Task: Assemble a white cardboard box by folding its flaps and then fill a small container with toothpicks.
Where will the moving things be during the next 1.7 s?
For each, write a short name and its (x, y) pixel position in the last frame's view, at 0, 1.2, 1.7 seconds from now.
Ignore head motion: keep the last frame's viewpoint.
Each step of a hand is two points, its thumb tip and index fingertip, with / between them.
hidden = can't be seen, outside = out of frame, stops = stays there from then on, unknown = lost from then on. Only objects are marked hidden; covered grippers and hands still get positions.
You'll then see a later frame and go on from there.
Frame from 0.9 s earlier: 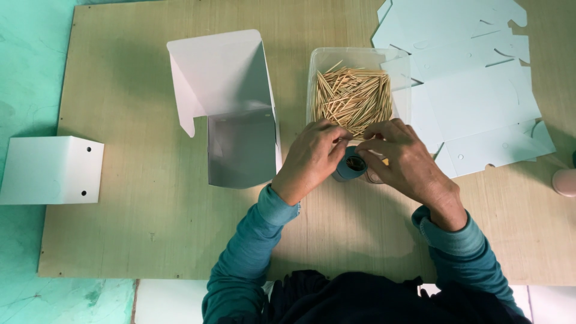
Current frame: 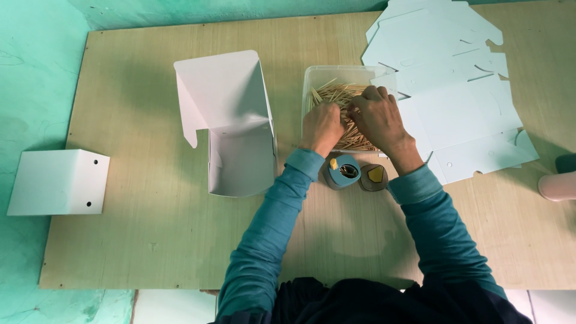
left hand: (335, 119)/(332, 124) (344, 175)/(342, 173) (335, 130)/(335, 133)
right hand: (356, 113)/(354, 107) (350, 178)/(353, 169) (366, 134)/(368, 130)

